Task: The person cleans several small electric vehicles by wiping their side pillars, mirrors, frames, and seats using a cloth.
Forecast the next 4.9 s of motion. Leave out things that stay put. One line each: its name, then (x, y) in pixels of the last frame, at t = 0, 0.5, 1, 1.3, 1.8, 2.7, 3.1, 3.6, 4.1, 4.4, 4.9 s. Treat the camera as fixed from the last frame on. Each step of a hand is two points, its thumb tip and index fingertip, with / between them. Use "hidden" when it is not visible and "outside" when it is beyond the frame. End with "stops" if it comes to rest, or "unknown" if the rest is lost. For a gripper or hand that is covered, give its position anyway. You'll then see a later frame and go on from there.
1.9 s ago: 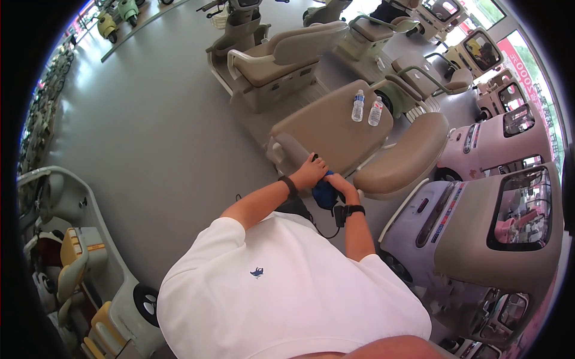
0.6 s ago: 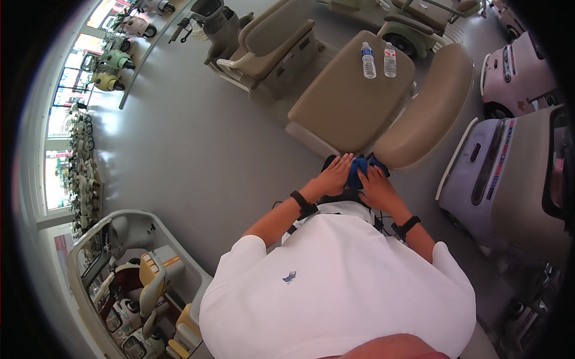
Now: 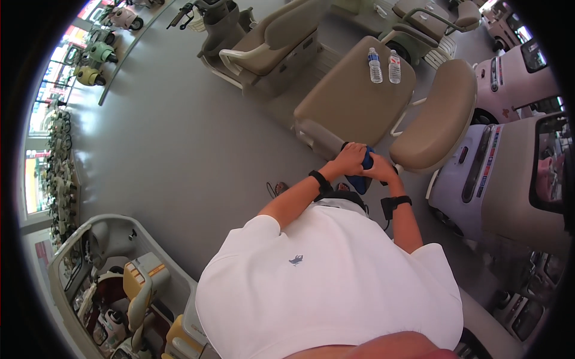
blue cleaning cloth: (363, 169) (359, 156) (311, 128) (267, 95) (260, 54) (249, 58) (241, 58) (243, 59) (199, 53) (169, 25) (180, 21)
left hand: (359, 168)/(364, 154) (338, 163)/(351, 147) (291, 141)/(296, 133) (255, 110)/(261, 103) (255, 71)/(252, 55) (241, 69)/(245, 56) (236, 68)/(238, 57) (226, 70)/(230, 62) (189, 59)/(192, 58) (162, 33)/(162, 22) (171, 27)/(175, 19)
right hand: (357, 175)/(365, 159) (348, 165)/(361, 150) (307, 133)/(306, 120) (273, 107)/(268, 94) (258, 62)/(259, 54) (245, 63)/(250, 60) (238, 62)/(242, 59) (233, 68)/(235, 63) (197, 59)/(200, 55) (170, 33)/(172, 23) (180, 30)/(184, 21)

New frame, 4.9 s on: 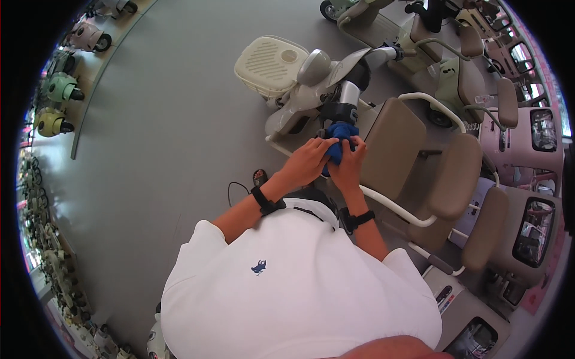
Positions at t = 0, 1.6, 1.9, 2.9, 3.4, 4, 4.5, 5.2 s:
blue cleaning cloth: (339, 142) (317, 130) (320, 135) (328, 133) (324, 134) (343, 156) (388, 197) (381, 191)
right hand: (332, 157)/(341, 140) (330, 153)/(336, 135) (333, 147)/(336, 138) (342, 144)/(351, 144) (344, 142)/(354, 144) (348, 170)/(352, 162) (397, 208)/(396, 199) (377, 214)/(382, 199)

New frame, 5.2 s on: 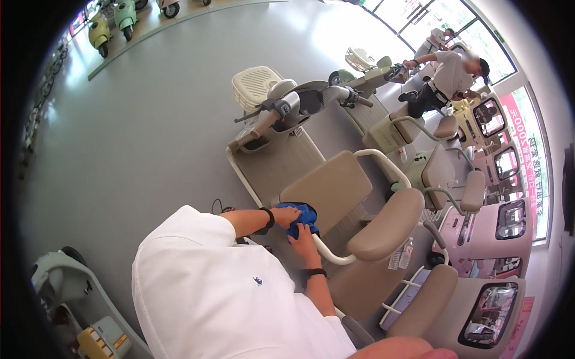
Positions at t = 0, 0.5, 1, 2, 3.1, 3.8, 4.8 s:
blue cleaning cloth: (301, 219) (333, 254) (317, 244) (331, 243) (339, 312) (372, 338) (373, 336)
left hand: (285, 227)/(299, 213) (324, 265)/(336, 249) (313, 252)/(322, 242) (322, 246)/(327, 233) (337, 303)/(339, 300) (365, 338)/(374, 331) (368, 335)/(372, 329)
right hand: (289, 237)/(298, 224) (329, 274)/(339, 263) (314, 255)/(327, 248) (326, 265)/(335, 254) (341, 321)/(352, 315) (366, 347)/(374, 343) (372, 346)/(378, 338)

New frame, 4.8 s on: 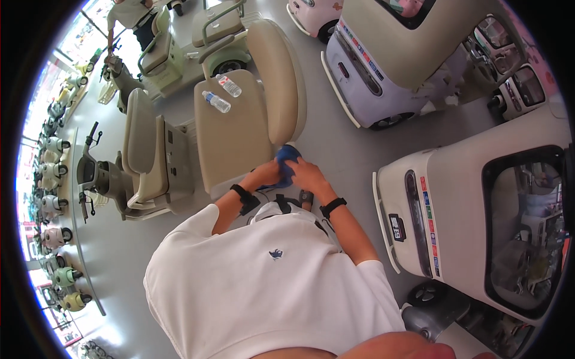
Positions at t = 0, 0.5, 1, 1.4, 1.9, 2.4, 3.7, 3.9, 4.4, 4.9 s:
blue cleaning cloth: (286, 165) (288, 116) (296, 122) (304, 130) (301, 106) (324, 102) (435, 58) (426, 74) (441, 67) (450, 58)
left hand: (282, 172)/(281, 161) (287, 119)/(281, 108) (294, 104)/(285, 89) (312, 122)/(309, 107) (304, 96)/(297, 90) (315, 103)/(313, 90) (425, 61)/(427, 55) (417, 75)/(420, 66) (433, 68)/(432, 61) (441, 63)/(438, 53)
right hand: (297, 174)/(288, 160) (293, 128)/(293, 111) (306, 110)/(298, 96) (319, 131)/(311, 119) (316, 107)/(308, 92) (344, 97)/(336, 87) (446, 61)/(451, 63) (437, 79)/(436, 78) (444, 68)/(442, 68) (446, 57)/(447, 56)

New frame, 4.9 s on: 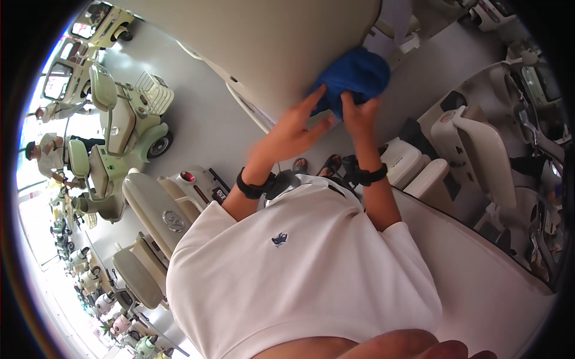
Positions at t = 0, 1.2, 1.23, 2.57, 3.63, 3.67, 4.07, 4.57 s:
blue cleaning cloth: (351, 81) (320, 102) (318, 102) (252, 103) (356, 66) (353, 66) (341, 68) (339, 70)
left hand: (327, 119)/(321, 88) (318, 127)/(309, 97) (316, 126)/(304, 95) (223, 128)/(222, 109) (356, 95)/(356, 68) (356, 93)/(352, 65) (352, 85)/(339, 61) (346, 84)/(336, 62)
right hand: (340, 88)/(345, 75) (320, 128)/(323, 115) (322, 129)/(324, 116) (296, 99)/(292, 84) (359, 73)/(359, 69) (355, 76)/(355, 73) (354, 66)/(355, 71) (353, 67)/(354, 70)

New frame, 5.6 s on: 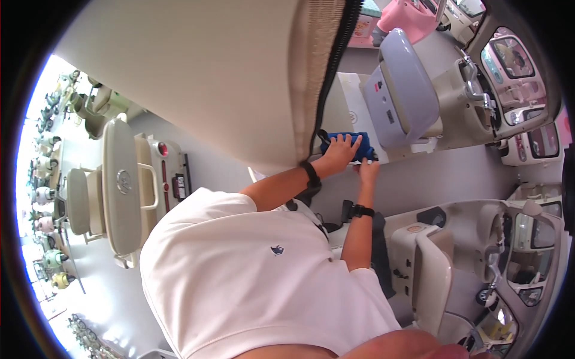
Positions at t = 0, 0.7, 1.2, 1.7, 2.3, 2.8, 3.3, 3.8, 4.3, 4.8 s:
blue cleaning cloth: (350, 145) (346, 151) (347, 191) (237, 131) (196, 123) (168, 158) (116, 194) (112, 160) (119, 123) (113, 158)
left hand: (345, 158)/(360, 136) (344, 172)/(356, 145) (322, 221)/(343, 197) (201, 191)/(196, 177) (181, 154)/(177, 145) (156, 168)/(151, 158) (118, 205)/(113, 206) (121, 168)/(115, 168) (116, 125)/(115, 129) (111, 166)/(111, 171)
right hand: (364, 157)/(363, 156) (343, 177)/(349, 170) (346, 206)/(357, 195) (267, 156)/(278, 132) (207, 112)/(222, 102) (175, 146)/(174, 130) (114, 190)/(111, 187) (112, 165)/(110, 167) (115, 116)/(114, 113) (109, 150)/(107, 144)

